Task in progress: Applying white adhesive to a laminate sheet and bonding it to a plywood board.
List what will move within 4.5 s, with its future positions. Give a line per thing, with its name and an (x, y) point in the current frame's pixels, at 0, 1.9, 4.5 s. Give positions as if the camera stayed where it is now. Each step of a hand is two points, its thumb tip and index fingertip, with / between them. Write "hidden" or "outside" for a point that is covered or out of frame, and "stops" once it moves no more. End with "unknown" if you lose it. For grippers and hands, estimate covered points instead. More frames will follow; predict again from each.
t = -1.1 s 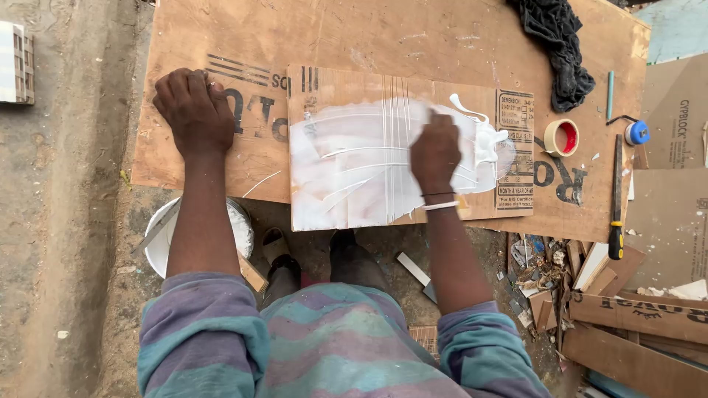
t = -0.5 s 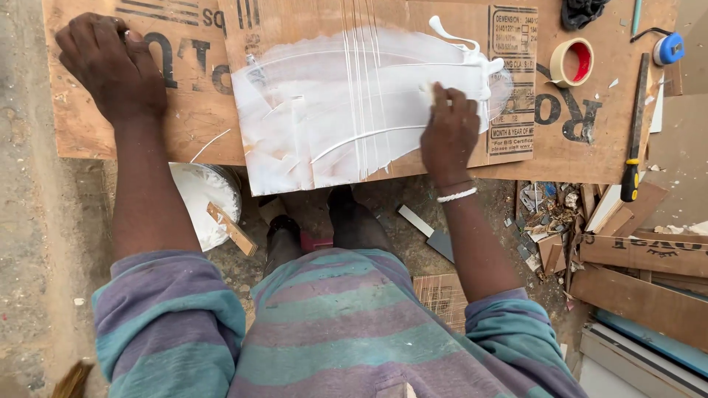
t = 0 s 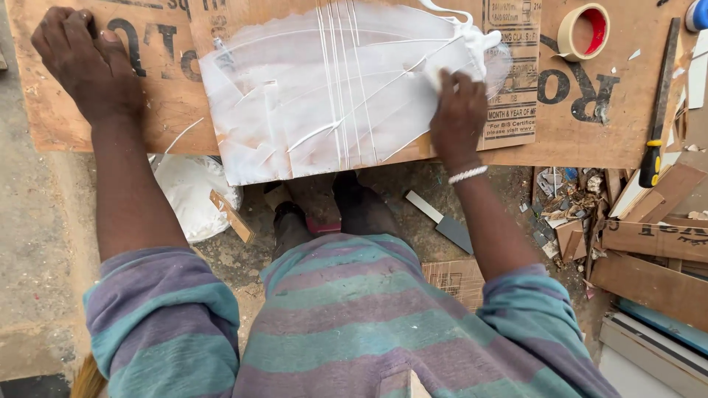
small plywood board coated with white adhesive: (367, 66) (367, 66) (376, 51)
small white spreader card: (442, 73) (478, 169) hidden
left hand: (109, 52)/(92, 25) (66, 167)/(61, 167) (281, 121)/(258, 105)
right hand: (447, 90)/(445, 72) (486, 171)/(463, 156) unknown

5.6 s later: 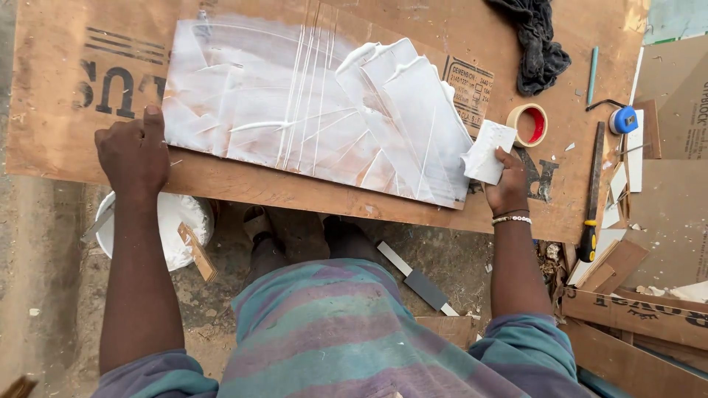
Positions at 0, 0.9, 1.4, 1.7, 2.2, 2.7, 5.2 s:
small plywood board coated with white adhesive: (326, 102) (324, 87) (360, 79) (364, 77) (371, 78) (370, 77) hidden
small white spreader card: (489, 151) (387, 23) (316, 64) outside outside outside hidden
left hand: (154, 113)/(156, 141) (280, 230)/(287, 231) (314, 236)/(331, 228) (273, 211)/(283, 202) (283, 216)/(303, 215) (285, 212)/(307, 210) (154, 120)/(133, 103)
right hand: (502, 151)/(494, 142) (392, 39)/(388, 27) (342, 73)/(335, 58) (380, 2)/outside outside outside (145, 126)/(136, 100)

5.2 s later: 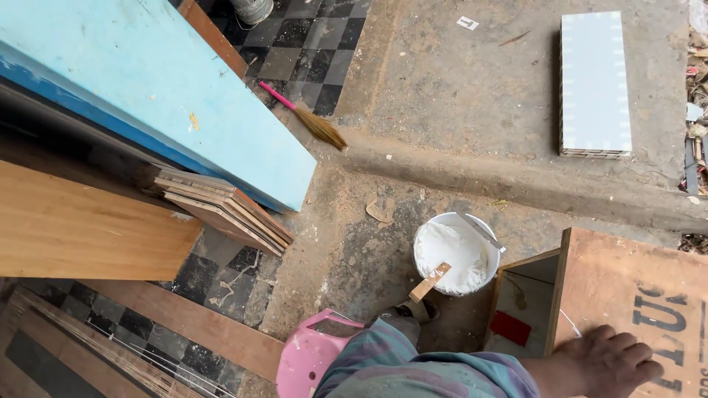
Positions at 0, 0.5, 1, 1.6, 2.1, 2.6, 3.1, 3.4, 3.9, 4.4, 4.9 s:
left hand: (639, 381)/(653, 368) (630, 360)/(637, 353) (605, 367)/(614, 364) (584, 387)/(583, 382) (584, 381)/(581, 374) (589, 385)/(586, 378) (580, 380)/(581, 376) (578, 380)/(578, 374) (577, 380)/(575, 374) (576, 383)/(575, 377) (578, 385)/(580, 382)

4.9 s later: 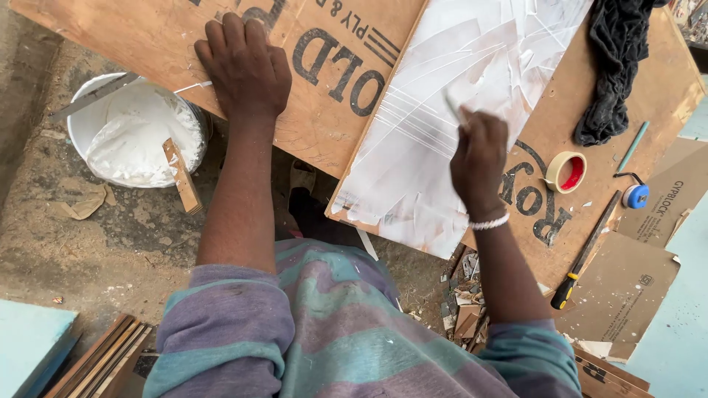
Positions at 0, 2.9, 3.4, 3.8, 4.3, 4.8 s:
small white spreader card: (456, 108) (393, 228) (499, 140) (412, 224) (413, 157) outside
right hand: (457, 132)/(457, 115) (404, 236)/(399, 218) (496, 157)/(498, 144) (423, 237)/(418, 221) (437, 169)/(429, 139) outside

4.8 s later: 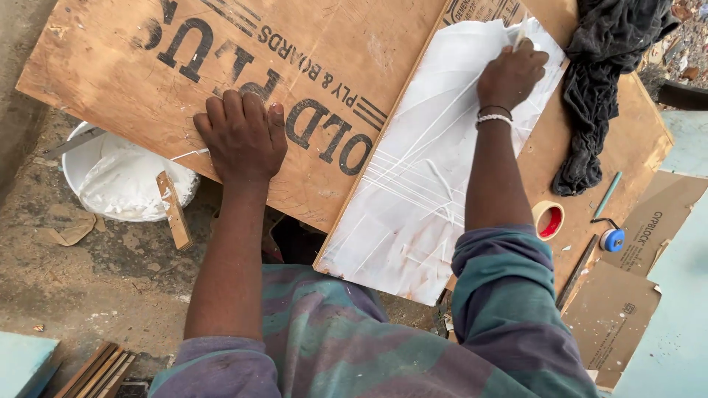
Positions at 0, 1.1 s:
small white spreader card: (520, 35) (531, 51)
right hand: (508, 46)/(520, 40) (507, 75)/(522, 56)

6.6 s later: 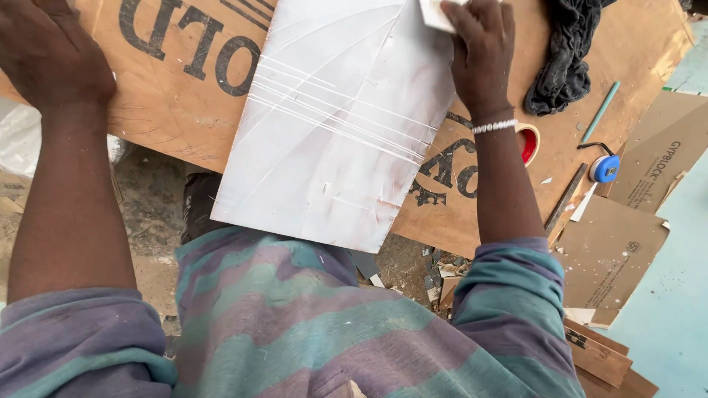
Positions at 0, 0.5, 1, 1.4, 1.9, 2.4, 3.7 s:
small plywood board coated with white adhesive: (348, 83) (348, 83) (348, 83) (348, 83) (310, 147) (331, 171) (282, 166)
small white spreader card: (440, 13) (442, 41) (349, 188) (353, 266) (431, 135) (417, 175) (410, 188)
right hand: (459, 34)/(451, 19) (457, 67)/(450, 57) (363, 196)/(350, 183) (354, 281)/(352, 266) (430, 151)/(427, 138) (428, 186)/(415, 169) (426, 194)/(408, 182)

